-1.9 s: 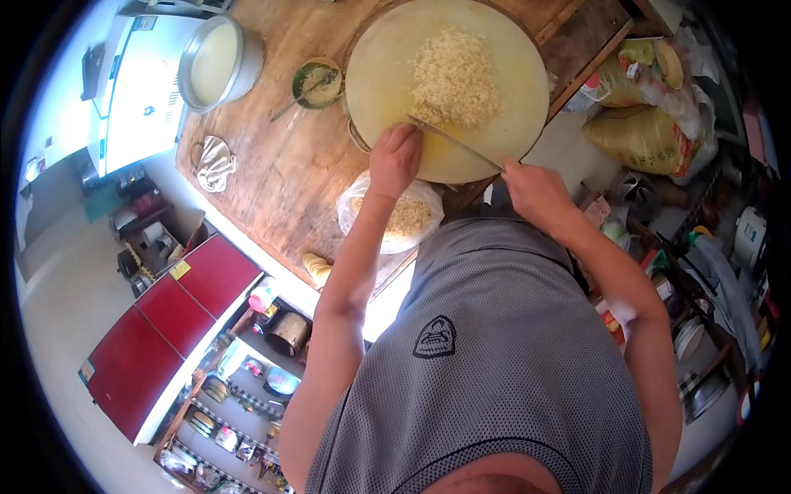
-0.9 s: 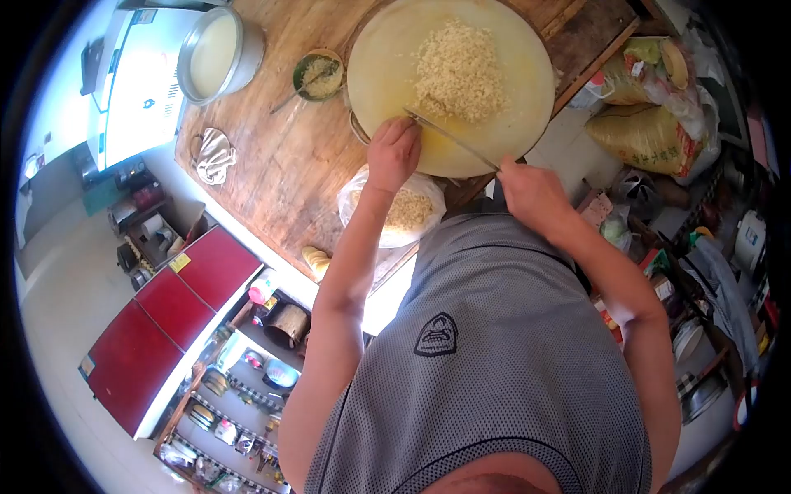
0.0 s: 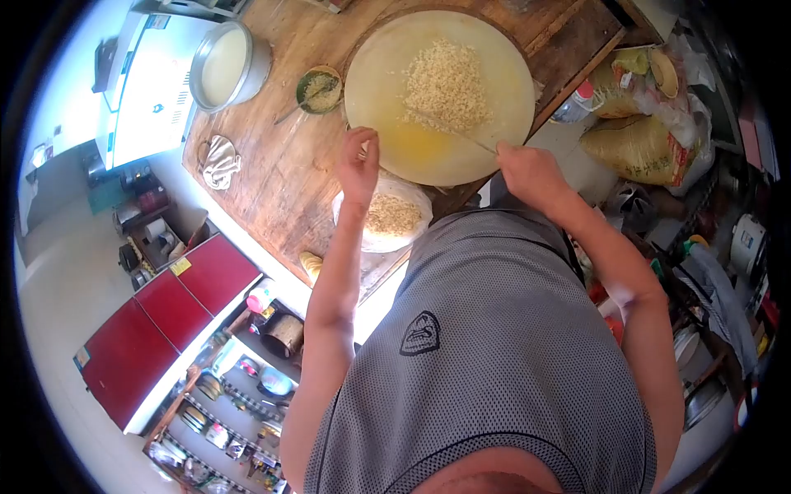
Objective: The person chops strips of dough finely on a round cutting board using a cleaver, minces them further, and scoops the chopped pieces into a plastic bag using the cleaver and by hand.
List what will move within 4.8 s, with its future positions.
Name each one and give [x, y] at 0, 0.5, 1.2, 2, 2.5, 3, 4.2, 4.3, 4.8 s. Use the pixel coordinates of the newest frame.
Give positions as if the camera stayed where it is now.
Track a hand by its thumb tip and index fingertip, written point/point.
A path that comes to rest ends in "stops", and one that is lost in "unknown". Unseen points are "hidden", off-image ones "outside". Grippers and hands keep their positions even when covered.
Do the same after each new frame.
steel cleaver with black handle: [457, 135] [481, 123] [468, 84] [451, 63] [435, 57] [423, 55] [440, 63] [447, 62] [463, 72]
left hand: [375, 141]/[376, 135] [432, 132]/[419, 118] [427, 108]/[419, 111] [417, 97]/[410, 103] [409, 98]/[401, 103] [402, 96]/[395, 102] [419, 106]/[413, 114] [418, 108]/[412, 116] [434, 116]/[430, 121]
right hand: [506, 164]/[508, 160] [529, 115]/[535, 108] [507, 68]/[497, 55] [482, 38]/[480, 24] [463, 34]/[461, 20] [448, 28]/[444, 14] [463, 34]/[463, 23] [473, 33]/[471, 21] [488, 41]/[490, 31]

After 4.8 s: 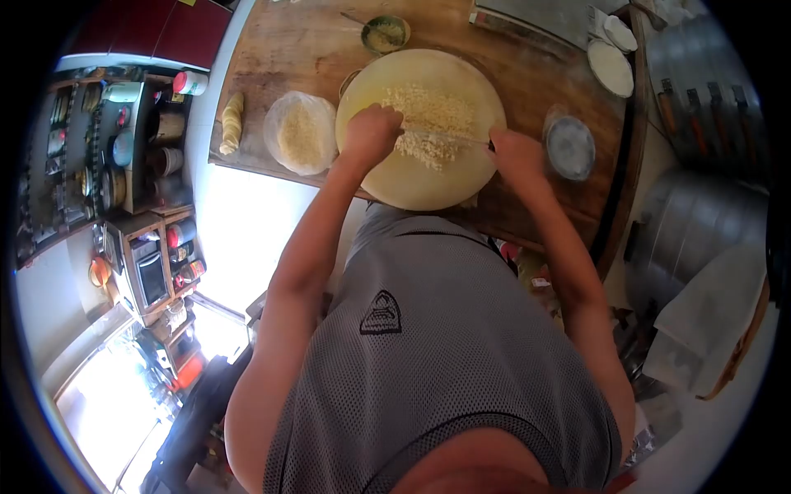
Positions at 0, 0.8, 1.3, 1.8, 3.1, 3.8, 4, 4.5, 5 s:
steel cleaver with black handle: [447, 137] [424, 169] [390, 139] [397, 133] [419, 132] [434, 136] [436, 133] [443, 137] [451, 137]
left hand: [398, 132]/[392, 131] [384, 136]/[380, 132] [383, 97]/[386, 89] [392, 92]/[394, 85] [414, 95]/[418, 87] [427, 91]/[431, 87] [424, 95]/[428, 90] [435, 96]/[441, 91] [442, 96]/[450, 91]
right hand: [487, 147]/[497, 145] [453, 200]/[466, 197] [385, 179]/[400, 189] [392, 175]/[404, 185] [414, 177]/[427, 184] [429, 182]/[440, 189] [431, 181]/[442, 189] [437, 181]/[445, 189] [445, 180]/[456, 187]

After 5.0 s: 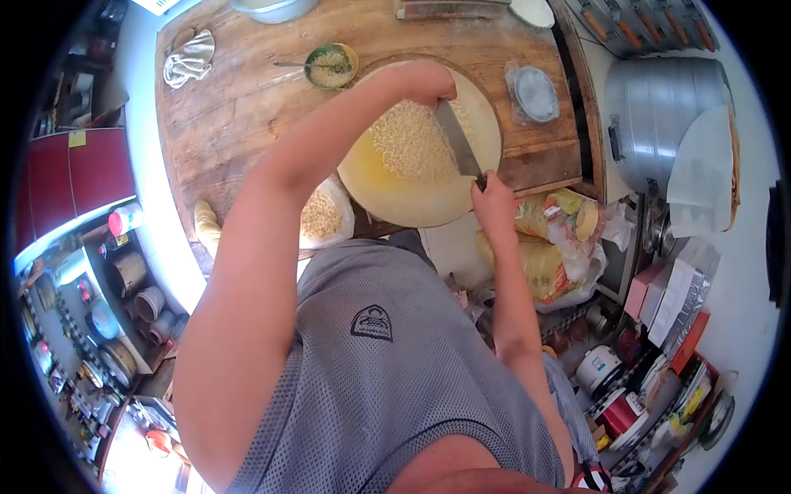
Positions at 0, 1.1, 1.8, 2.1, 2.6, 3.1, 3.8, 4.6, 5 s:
steel cleaver with black handle: [459, 141] [473, 132] [477, 136] [480, 135] [494, 132] [462, 156] [441, 176] [464, 168] [455, 160]
left hand: [430, 106]/[435, 98] [445, 99]/[446, 90] [453, 95]/[455, 86] [458, 91]/[459, 85] [465, 94]/[468, 87] [425, 125]/[424, 116] [395, 153]/[393, 152] [417, 184]/[412, 183] [417, 182]/[409, 183]
right hand: [474, 182]/[483, 182] [492, 174]/[501, 175] [489, 175]/[500, 173] [495, 174]/[505, 173] [509, 171]/[519, 172] [485, 192]/[496, 189] [474, 200]/[483, 196] [504, 153]/[508, 151] [493, 142]/[496, 140]

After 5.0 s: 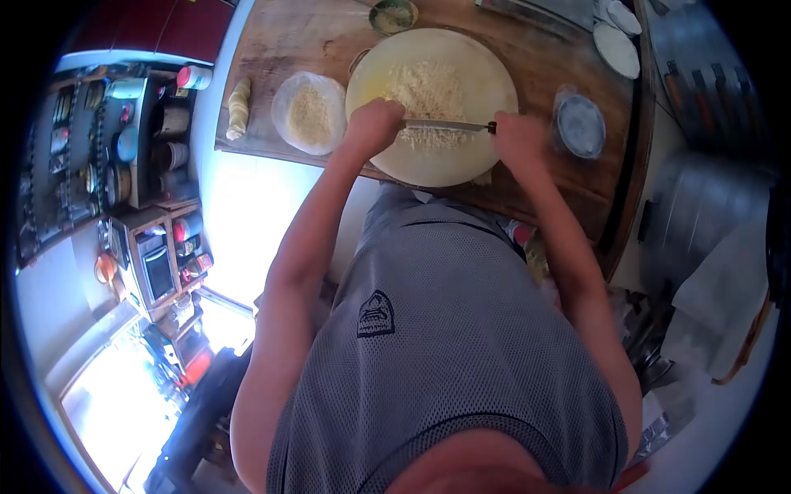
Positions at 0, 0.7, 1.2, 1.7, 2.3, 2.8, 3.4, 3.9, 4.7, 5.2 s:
steel cleaver with black handle: [449, 125] [448, 112] [447, 104] [443, 92] [441, 82] [439, 74] [441, 65] [442, 59] [445, 56] [444, 64]
left hand: [402, 126]/[395, 124] [399, 120]/[391, 118] [399, 115]/[390, 113] [397, 102]/[388, 100] [397, 87]/[388, 86] [397, 81]/[387, 80] [395, 70]/[388, 69] [395, 66]/[388, 63] [398, 60]/[391, 58] [399, 67]/[391, 63]
right hand: [498, 129]/[502, 128] [500, 110]/[504, 109] [496, 104]/[504, 101] [497, 88]/[500, 89] [493, 77]/[496, 79] [491, 68]/[493, 70] [491, 61]/[494, 60] [491, 55]/[494, 54] [495, 52]/[497, 53] [494, 64]/[499, 65]

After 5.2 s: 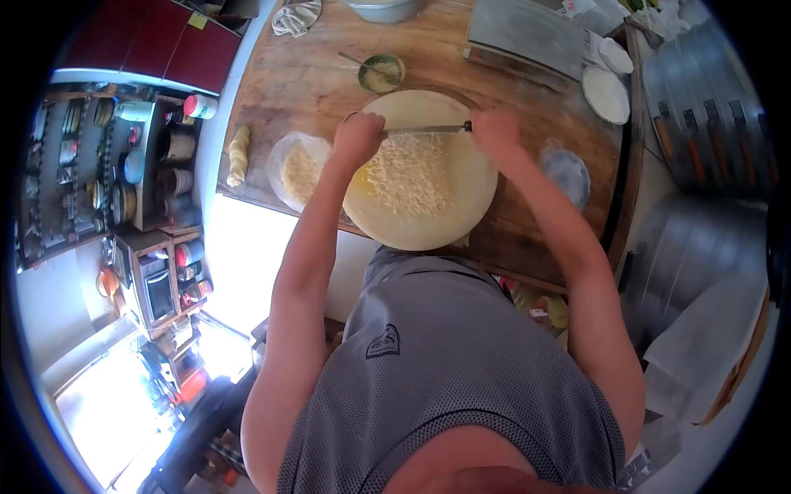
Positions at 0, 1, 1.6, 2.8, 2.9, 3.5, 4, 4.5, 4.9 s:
steel cleaver with black handle: [426, 130] [423, 158] [419, 141] [428, 187] [428, 195] [429, 192] [424, 182] [423, 170] [425, 163]
left hand: [383, 134]/[376, 130] [378, 163]/[369, 162] [375, 149]/[368, 146] [384, 197]/[376, 195] [384, 201]/[375, 200] [384, 201]/[377, 199] [381, 190]/[373, 189] [381, 178]/[373, 176] [380, 169]/[371, 166]
right hand: [475, 128]/[481, 128] [472, 152]/[476, 150] [470, 133]/[473, 134] [477, 178]/[481, 178] [480, 187]/[485, 188] [479, 184]/[482, 183] [473, 176]/[475, 173] [473, 167]/[475, 166] [476, 158]/[479, 157]

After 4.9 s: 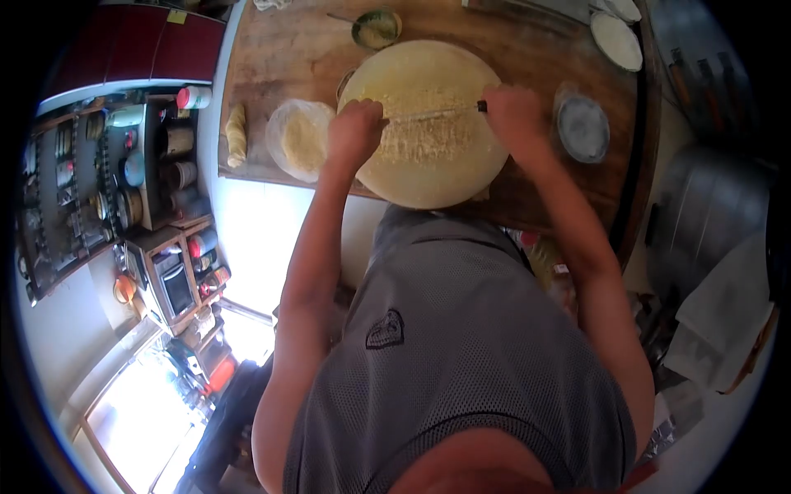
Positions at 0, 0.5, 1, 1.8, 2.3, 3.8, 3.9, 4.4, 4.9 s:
steel cleaver with black handle: [434, 114] [431, 101] [430, 92] [408, 124] [362, 130] [420, 138] [425, 136] [432, 136] [440, 136]
left hand: [385, 125]/[376, 123] [385, 115]/[375, 113] [384, 101]/[375, 98] [373, 88]/[371, 80] [356, 90]/[361, 81] [409, 93]/[411, 84] [409, 92]/[410, 83] [418, 93]/[417, 86] [430, 87]/[430, 83]
right hand: [489, 105]/[492, 103] [489, 94]/[491, 94] [486, 85]/[486, 86] [431, 168]/[450, 169] [358, 176]/[373, 184] [431, 185]/[440, 192] [437, 188]/[446, 195] [440, 186]/[449, 195] [445, 183]/[457, 192]

